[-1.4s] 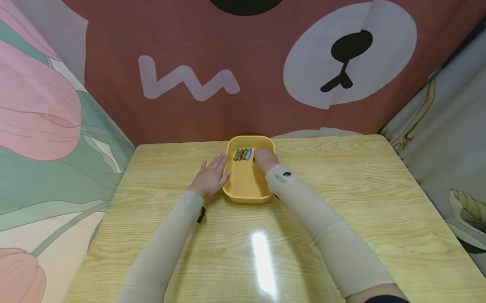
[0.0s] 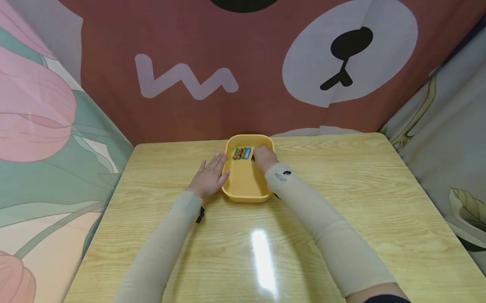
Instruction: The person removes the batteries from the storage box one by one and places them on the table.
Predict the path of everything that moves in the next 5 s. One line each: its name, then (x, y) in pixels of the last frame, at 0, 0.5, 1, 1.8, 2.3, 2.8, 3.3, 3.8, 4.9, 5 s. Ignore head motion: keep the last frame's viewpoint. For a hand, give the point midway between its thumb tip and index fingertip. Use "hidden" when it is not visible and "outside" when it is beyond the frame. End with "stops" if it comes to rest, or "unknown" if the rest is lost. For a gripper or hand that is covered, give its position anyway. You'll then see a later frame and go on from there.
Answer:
green and gold battery: hidden hidden (253, 160) (250, 158) (250, 160) (249, 163) (247, 168) (246, 177) (238, 194) (238, 196)
right hand: (260, 159) (260, 161) (255, 163) (252, 161) (250, 161) (249, 164) (247, 168) (245, 178) (240, 197) (240, 198)

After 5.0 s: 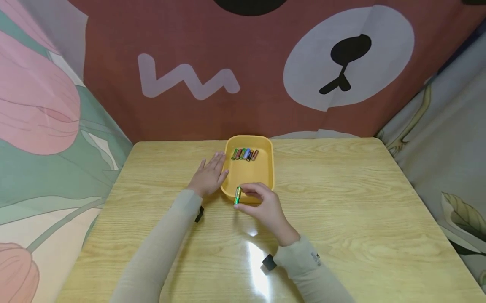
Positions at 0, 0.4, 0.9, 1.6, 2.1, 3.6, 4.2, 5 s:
green and gold battery: (238, 195) (236, 201) (230, 209) (224, 215) (222, 216) (222, 222) stops
right hand: (239, 197) (237, 203) (231, 211) (225, 217) (223, 217) (221, 226) stops

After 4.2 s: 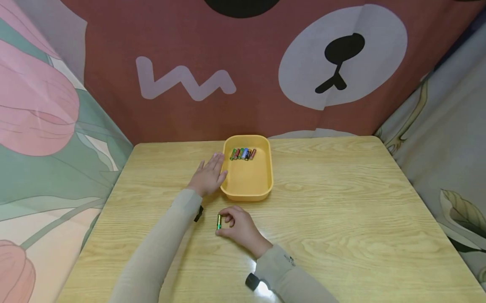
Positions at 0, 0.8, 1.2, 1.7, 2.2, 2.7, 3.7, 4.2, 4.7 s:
right hand: (219, 225) (219, 223) (220, 224) (221, 220) (225, 213) (242, 187) (245, 157) (245, 152) (247, 145)

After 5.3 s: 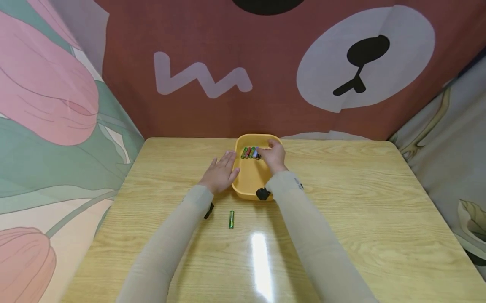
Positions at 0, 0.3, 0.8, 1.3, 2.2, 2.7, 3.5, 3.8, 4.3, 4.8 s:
right hand: (264, 144) (266, 147) (265, 151) (266, 157) (265, 158) (263, 159) (263, 158) stops

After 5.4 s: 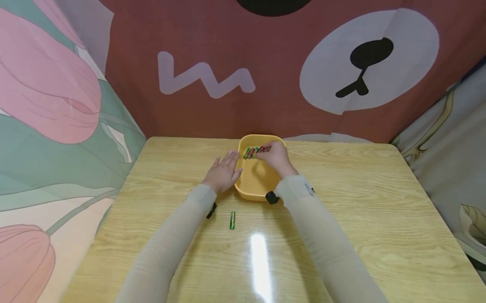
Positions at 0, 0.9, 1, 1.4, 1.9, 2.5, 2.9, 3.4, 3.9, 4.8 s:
red battery: (261, 150) (259, 154) (259, 154) (258, 160) (258, 169) (255, 183) (254, 190) (248, 201) (243, 210) (240, 219)
right hand: (260, 152) (258, 154) (259, 155) (259, 160) (259, 170) (257, 183) (255, 191) (249, 203) (243, 212) (240, 220)

